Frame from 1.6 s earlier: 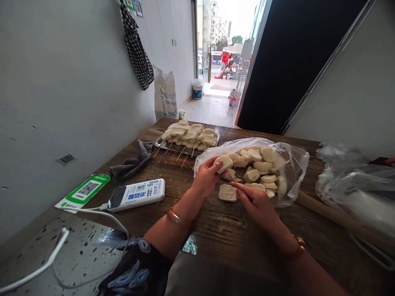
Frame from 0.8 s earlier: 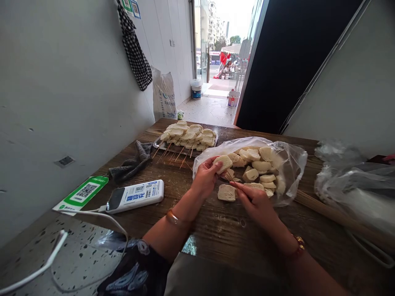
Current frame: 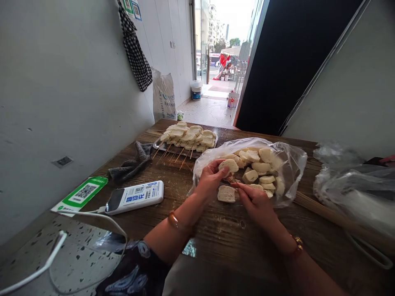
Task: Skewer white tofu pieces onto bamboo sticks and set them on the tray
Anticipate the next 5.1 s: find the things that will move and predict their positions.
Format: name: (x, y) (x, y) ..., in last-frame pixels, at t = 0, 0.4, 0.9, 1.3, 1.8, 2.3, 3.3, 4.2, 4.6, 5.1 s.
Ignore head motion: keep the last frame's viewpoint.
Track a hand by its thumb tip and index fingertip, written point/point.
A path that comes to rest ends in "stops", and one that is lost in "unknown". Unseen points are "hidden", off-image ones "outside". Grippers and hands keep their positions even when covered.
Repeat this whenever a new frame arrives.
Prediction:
white tofu slice: (228, 166) (232, 169) (232, 171) (235, 175) (231, 172) (250, 168) (236, 180) stops
white tofu slice: (226, 194) (226, 194) (226, 194) (226, 194) (226, 194) (228, 194) (215, 159) (216, 160) (221, 162) (224, 163)
bamboo skewer: (235, 179) (237, 181) (237, 181) (236, 182) (236, 182) (250, 172) (231, 174) stops
left hand: (232, 167)/(228, 162) (236, 171)/(231, 162) (231, 168)/(235, 166) (237, 173)/(241, 176) (232, 168)/(236, 172) (231, 190)/(233, 184) (219, 158)/(217, 154) (220, 158)/(216, 156) (225, 162)/(221, 159) (228, 164)/(223, 162)
right hand: (239, 190)/(231, 184) (239, 188)/(231, 185) (240, 190)/(233, 189) (240, 188)/(233, 190) (239, 188)/(233, 186) (252, 179)/(245, 180) (240, 190)/(236, 195) (237, 191)/(233, 196) stops

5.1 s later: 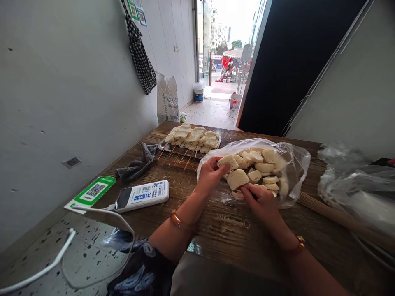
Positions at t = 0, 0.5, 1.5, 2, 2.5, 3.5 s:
white tofu slice: (238, 179) (238, 180) (241, 182) (232, 174) (240, 176) (280, 161)
white tofu slice: (228, 163) (228, 165) (229, 169) (226, 163) (236, 164) (285, 146)
bamboo skewer: (235, 175) (236, 176) (240, 179) (234, 178) (240, 176) (280, 161)
left hand: (232, 164)/(227, 162) (227, 161)/(227, 161) (232, 166)/(231, 164) (226, 159)/(224, 157) (234, 162)/(231, 159) (257, 188)/(262, 183)
right hand: (241, 188)/(238, 195) (241, 188)/(237, 193) (242, 189)/(241, 195) (240, 188)/(235, 186) (243, 183)/(241, 189) (280, 170)/(272, 174)

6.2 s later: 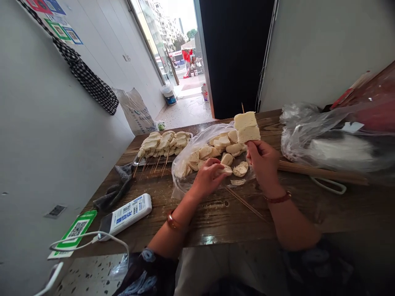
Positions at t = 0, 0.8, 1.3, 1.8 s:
white tofu slice: (249, 134) (236, 143) (228, 148) (222, 157)
white tofu slice: (245, 121) (229, 132) (220, 138) (213, 148)
bamboo skewer: (248, 134) (235, 142) (228, 147) (221, 156)
white tofu piece: (226, 170) (215, 153) (208, 163) (202, 162)
left hand: (225, 175)/(226, 169) (221, 154)/(219, 144) (201, 161)/(199, 150) (199, 162)/(198, 151)

